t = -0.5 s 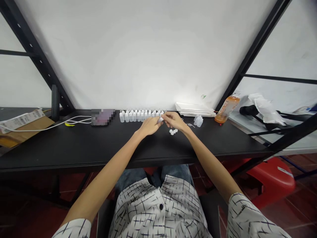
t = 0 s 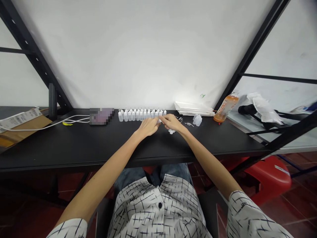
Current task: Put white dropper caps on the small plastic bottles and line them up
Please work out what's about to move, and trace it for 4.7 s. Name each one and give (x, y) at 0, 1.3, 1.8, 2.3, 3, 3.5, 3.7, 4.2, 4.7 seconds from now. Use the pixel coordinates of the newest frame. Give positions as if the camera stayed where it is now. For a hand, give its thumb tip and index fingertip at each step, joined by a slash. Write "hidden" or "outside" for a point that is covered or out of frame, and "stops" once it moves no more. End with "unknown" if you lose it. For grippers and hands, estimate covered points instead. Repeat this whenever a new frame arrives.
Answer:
small plastic dropper bottle: (159, 120) (159, 120) (159, 120) (151, 110) (153, 112) (159, 114) stops
left hand: (159, 123)/(158, 122) (162, 124)/(162, 127) (159, 123)/(158, 123) (161, 109)/(155, 114) (163, 110)/(158, 115) (162, 113)/(160, 118) (162, 114)/(159, 119) stops
right hand: (157, 116)/(165, 124) (158, 115)/(166, 123) (157, 114)/(165, 123) (159, 116)/(159, 116) (161, 112)/(162, 113) stops

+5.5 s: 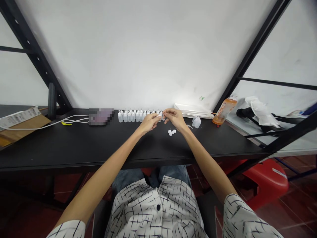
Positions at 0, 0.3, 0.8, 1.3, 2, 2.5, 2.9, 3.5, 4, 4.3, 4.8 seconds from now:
small plastic dropper bottle: (158, 116) (158, 116) (159, 117) (159, 118) (156, 114) (159, 111) (172, 109) (163, 116) stops
left hand: (162, 117)/(159, 121) (162, 116)/(159, 121) (162, 118)/(158, 122) (161, 119)/(157, 123) (156, 116)/(158, 116) (157, 111)/(160, 110) (149, 109)/(153, 115) (151, 112)/(152, 119) (162, 125)/(161, 128) stops
right hand: (162, 113)/(163, 114) (162, 113)/(163, 114) (161, 115)/(162, 116) (159, 118)/(162, 119) (159, 114)/(161, 116) (164, 105)/(164, 107) (172, 104)/(171, 106) (164, 110)/(163, 111) (186, 108)/(184, 107) (199, 110)/(199, 110) (194, 114)/(195, 115)

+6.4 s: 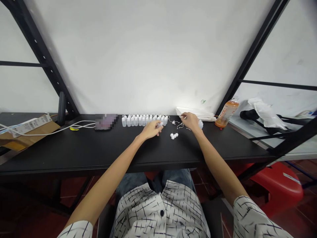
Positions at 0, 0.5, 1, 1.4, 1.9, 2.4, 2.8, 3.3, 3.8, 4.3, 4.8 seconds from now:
small plastic dropper bottle: (159, 125) (159, 126) (159, 126) (159, 127) (159, 124) (154, 124) (144, 123) (146, 124) (148, 124) stops
white dropper tip with thin strap: hidden hidden (185, 123) (182, 122) (162, 123) (157, 124) (148, 123) (150, 123) stops
left hand: (163, 127)/(162, 126) (163, 129)/(161, 130) (163, 129)/(161, 131) (163, 129)/(161, 131) (158, 125)/(161, 124) (155, 125)/(158, 126) (147, 125)/(149, 120) (150, 126)/(151, 123) (148, 125)/(151, 122) (151, 124)/(153, 121) (149, 126)/(151, 122)
right hand: (182, 118)/(180, 117) (193, 129)/(189, 128) (185, 125)/(184, 125) (184, 123)/(182, 122) (163, 122)/(161, 123) (157, 123)/(155, 124) (146, 124)/(146, 123) (149, 125)/(149, 123) stops

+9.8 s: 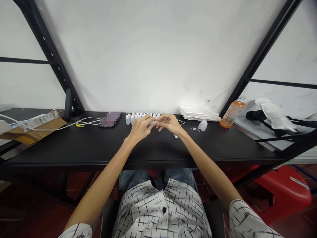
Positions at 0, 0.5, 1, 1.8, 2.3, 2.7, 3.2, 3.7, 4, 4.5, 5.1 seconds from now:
white dropper cap: hidden hidden hidden hidden (175, 134) (174, 131) (166, 126) (159, 126) stops
left hand: (154, 123)/(156, 122) (152, 124)/(155, 123) (154, 123)/(154, 121) (152, 112)/(150, 116) (152, 124)/(150, 126) (154, 127)/(152, 128) (154, 131)/(154, 130) (157, 129)/(158, 131) stops
right hand: (156, 124)/(157, 122) (155, 125)/(157, 122) (157, 121)/(157, 120) (153, 124)/(153, 126) (172, 127)/(174, 128) (175, 130)/(173, 131) (166, 128)/(165, 128) (159, 129)/(158, 126) (160, 127)/(158, 125) (159, 126)/(159, 125) (159, 123)/(160, 125)

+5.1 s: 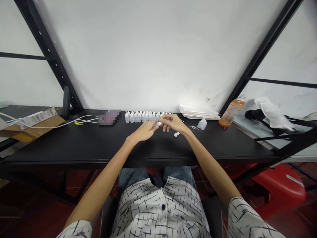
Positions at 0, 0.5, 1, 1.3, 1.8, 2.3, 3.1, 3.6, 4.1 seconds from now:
right hand: (159, 121)/(160, 123) (158, 124)/(159, 124) (158, 118)/(163, 127) (157, 121)/(160, 124) (157, 120)/(162, 127) stops

